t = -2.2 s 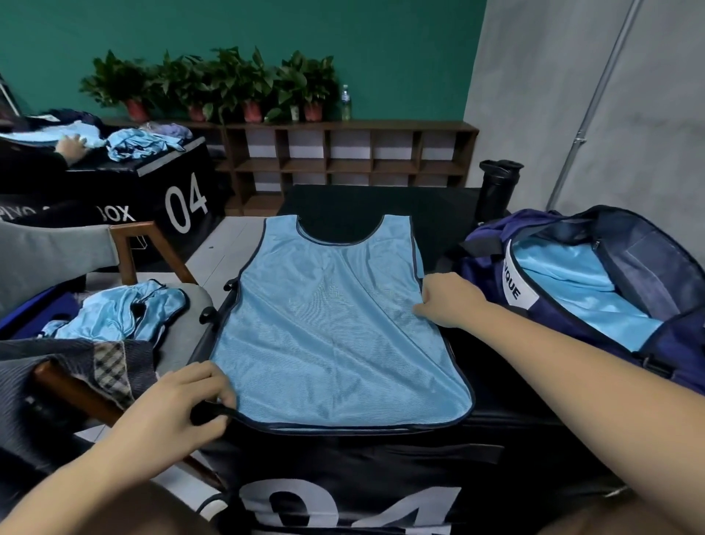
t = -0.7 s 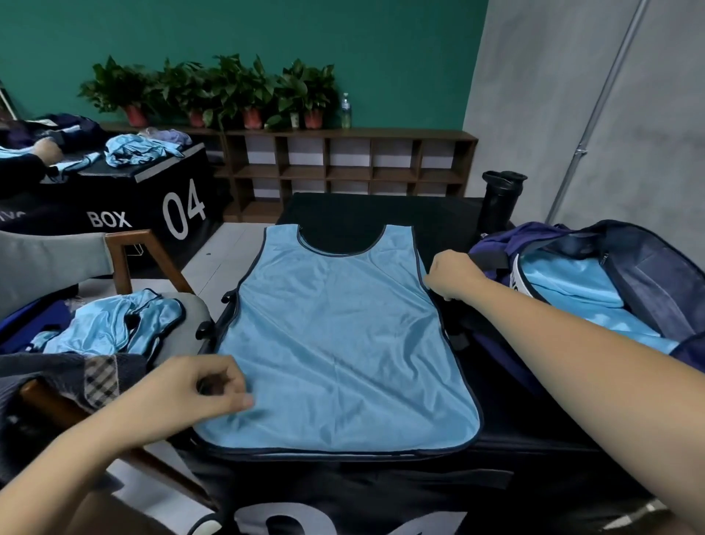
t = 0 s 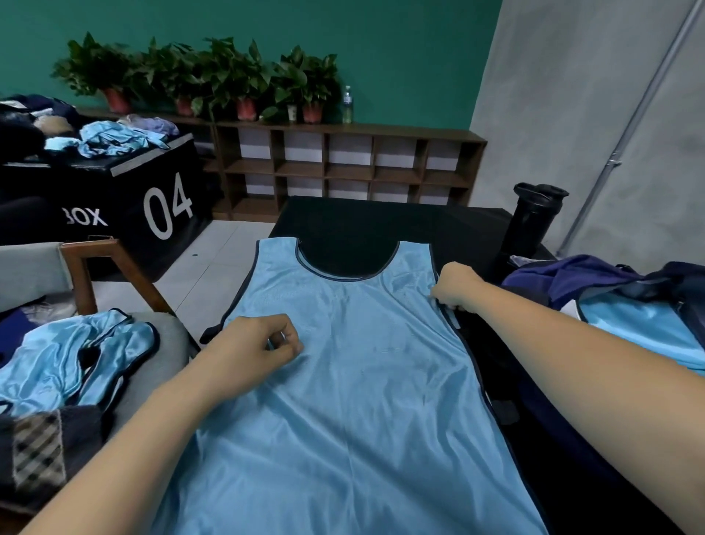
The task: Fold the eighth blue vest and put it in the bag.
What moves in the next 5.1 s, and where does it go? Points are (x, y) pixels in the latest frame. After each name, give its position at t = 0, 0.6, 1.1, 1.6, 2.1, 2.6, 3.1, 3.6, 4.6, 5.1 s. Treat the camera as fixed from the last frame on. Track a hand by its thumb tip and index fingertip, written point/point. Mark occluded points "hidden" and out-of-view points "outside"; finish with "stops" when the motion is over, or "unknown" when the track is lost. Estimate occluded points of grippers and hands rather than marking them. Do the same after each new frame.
light blue vest with black trim: (347, 397) (351, 384) (353, 376) (355, 370) (346, 353) (344, 358) (349, 345) (349, 403) (358, 472) (357, 467)
left hand: (299, 345)/(292, 351) (294, 325)/(292, 330) (289, 323)/(290, 327) (300, 322)/(290, 325) (282, 253)/(285, 256) (280, 246)/(277, 239) (263, 168)/(257, 167) (225, 216)/(217, 218) outside (233, 404)/(219, 413)
right hand: (441, 292)/(445, 298) (433, 286)/(443, 289) (425, 254)/(436, 248) (422, 251)/(423, 246) (431, 238)/(430, 238) (435, 234)/(432, 230) (468, 183)/(459, 180) (479, 257)/(472, 249) outside (490, 455)/(496, 463)

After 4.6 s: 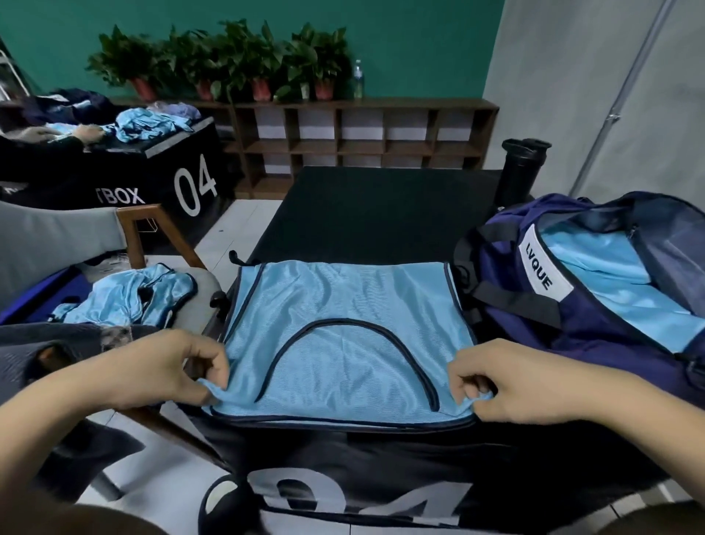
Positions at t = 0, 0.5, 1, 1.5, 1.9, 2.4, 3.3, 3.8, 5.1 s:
light blue vest with black trim: (345, 342) (346, 343) (348, 345) (352, 349) (352, 350) (334, 344) (373, 301) (366, 294) (371, 309)
left hand: (212, 404)/(220, 391) (256, 302)/(246, 308) (262, 270)/(255, 270) (233, 270)/(227, 280) (255, 285)/(228, 294) (284, 244)/(273, 254) (384, 219)/(379, 220) (382, 266)/(384, 261) (319, 317)/(311, 312)
right hand: (486, 406)/(466, 403) (445, 334)/(447, 336) (434, 273)/(427, 261) (444, 279)/(437, 277) (441, 281)/(437, 276) (437, 304)/(432, 284) (420, 334)/(445, 335) (429, 356)/(425, 339) (433, 312)/(438, 312)

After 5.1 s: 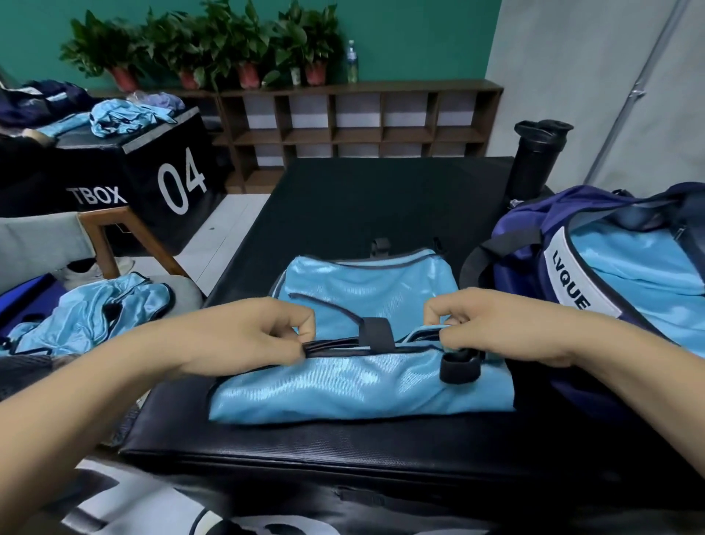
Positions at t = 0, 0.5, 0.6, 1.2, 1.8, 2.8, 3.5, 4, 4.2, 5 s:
light blue vest with black trim: (363, 342) (367, 327) (365, 321) (357, 321) (339, 355) (349, 345) (343, 345) (312, 325) (317, 323) (362, 333)
left hand: (297, 356)/(286, 351) (321, 277)/(318, 281) (322, 268)/(321, 273) (331, 278)/(324, 263) (304, 303)/(294, 305) (326, 329)/(333, 300) (275, 315)/(248, 320) (247, 275)/(233, 281) (277, 260)/(257, 261) (374, 279)/(353, 265)
right hand: (442, 344)/(448, 345) (422, 270)/(421, 278) (421, 259)/(419, 267) (414, 291)/(416, 286) (406, 341)/(417, 330) (420, 308)/(397, 268) (423, 308)/(393, 273) (402, 333)/(386, 320) (394, 339)/(382, 322) (398, 320)/(388, 311)

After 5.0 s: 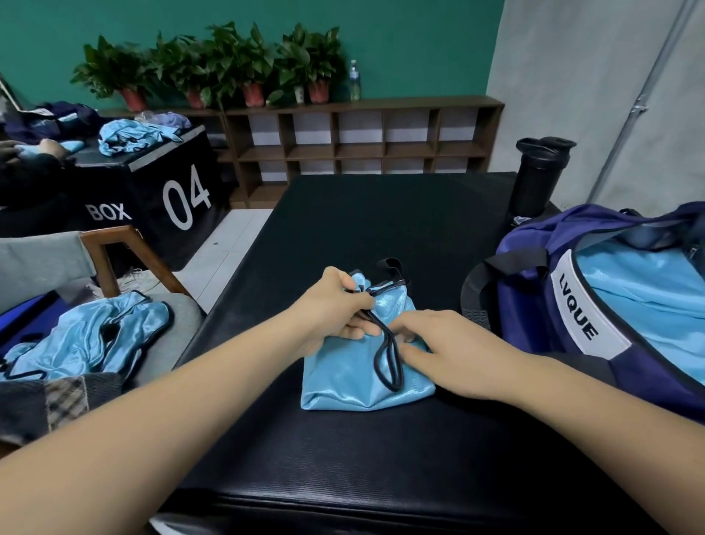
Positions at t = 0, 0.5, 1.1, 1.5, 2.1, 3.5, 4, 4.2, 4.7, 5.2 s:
light blue vest with black trim: (361, 359) (364, 357) (362, 346) (359, 332) (375, 366) (383, 376) (685, 205) outside outside (704, 325)
left hand: (374, 302)/(353, 287) (364, 334)/(357, 317) (332, 416)/(335, 387) (330, 369)/(326, 364) (342, 335)/(337, 335) (328, 309)/(308, 335) (381, 294)/(367, 308) (456, 283)/(446, 290) (686, 318)/(700, 290) (670, 331)/(651, 294)
right hand: (399, 345)/(389, 335) (395, 351)/(388, 331) (389, 417)/(401, 384) (391, 397)/(393, 368) (400, 323)/(412, 343) (371, 364)/(395, 344) (611, 195)/(617, 188) outside (669, 285)/(662, 284) (696, 333)/(659, 290)

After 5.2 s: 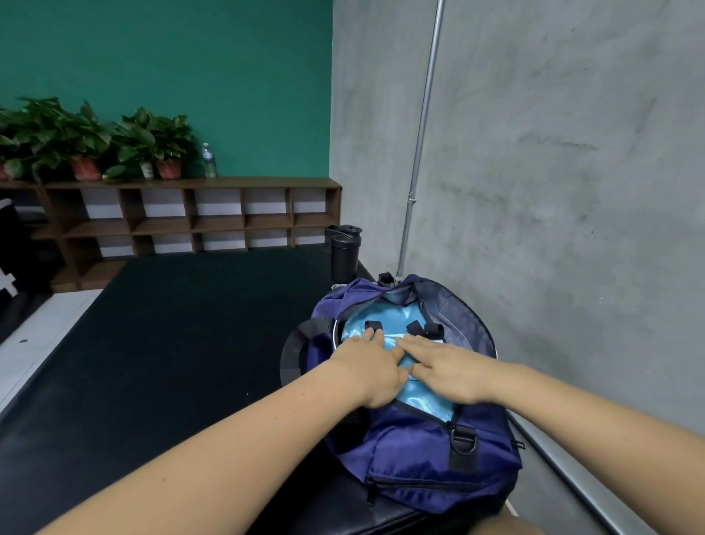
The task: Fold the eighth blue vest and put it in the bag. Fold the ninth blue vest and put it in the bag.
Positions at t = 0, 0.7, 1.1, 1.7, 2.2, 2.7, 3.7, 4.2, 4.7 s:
left hand: (401, 364)/(397, 338) (308, 371)/(311, 353) (123, 419)/(124, 412) outside outside outside outside outside outside
right hand: (414, 362)/(399, 335) (345, 332)/(337, 315) (168, 407)/(162, 392) (81, 448)/(72, 441) (89, 449)/(75, 448) (92, 448)/(75, 450) (59, 444)/(47, 432) outside/(68, 229) (166, 149)/(164, 165)

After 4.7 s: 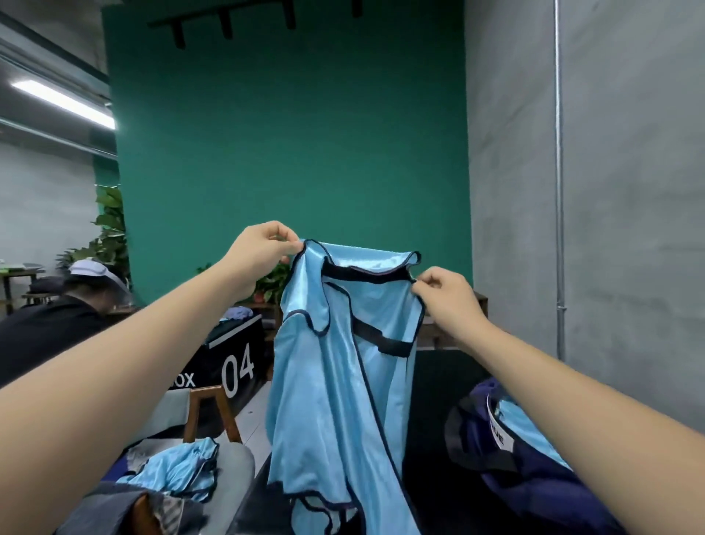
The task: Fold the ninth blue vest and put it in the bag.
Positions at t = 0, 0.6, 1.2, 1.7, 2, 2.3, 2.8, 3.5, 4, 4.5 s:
light blue vest with black trim: (344, 381) (433, 408) (374, 402) (311, 438) (291, 448) (291, 460) (341, 498) (354, 475) (368, 479) (373, 489)
left hand: (302, 245)/(295, 249) (383, 272)/(372, 272) (325, 269)/(331, 273) (297, 249)/(308, 254) (285, 258)/(296, 261) (280, 260)/(292, 264) (300, 361)/(294, 356) (330, 417)/(329, 415) (362, 447)/(368, 462) (382, 447)/(358, 455)
right hand: (415, 288)/(415, 293) (404, 255)/(403, 263) (405, 274)/(415, 273) (389, 305)/(401, 311) (332, 448)/(353, 441) (320, 449)/(324, 462) (357, 354)/(361, 365) (373, 323)/(379, 328) (375, 324)/(382, 326) (380, 347)/(381, 354)

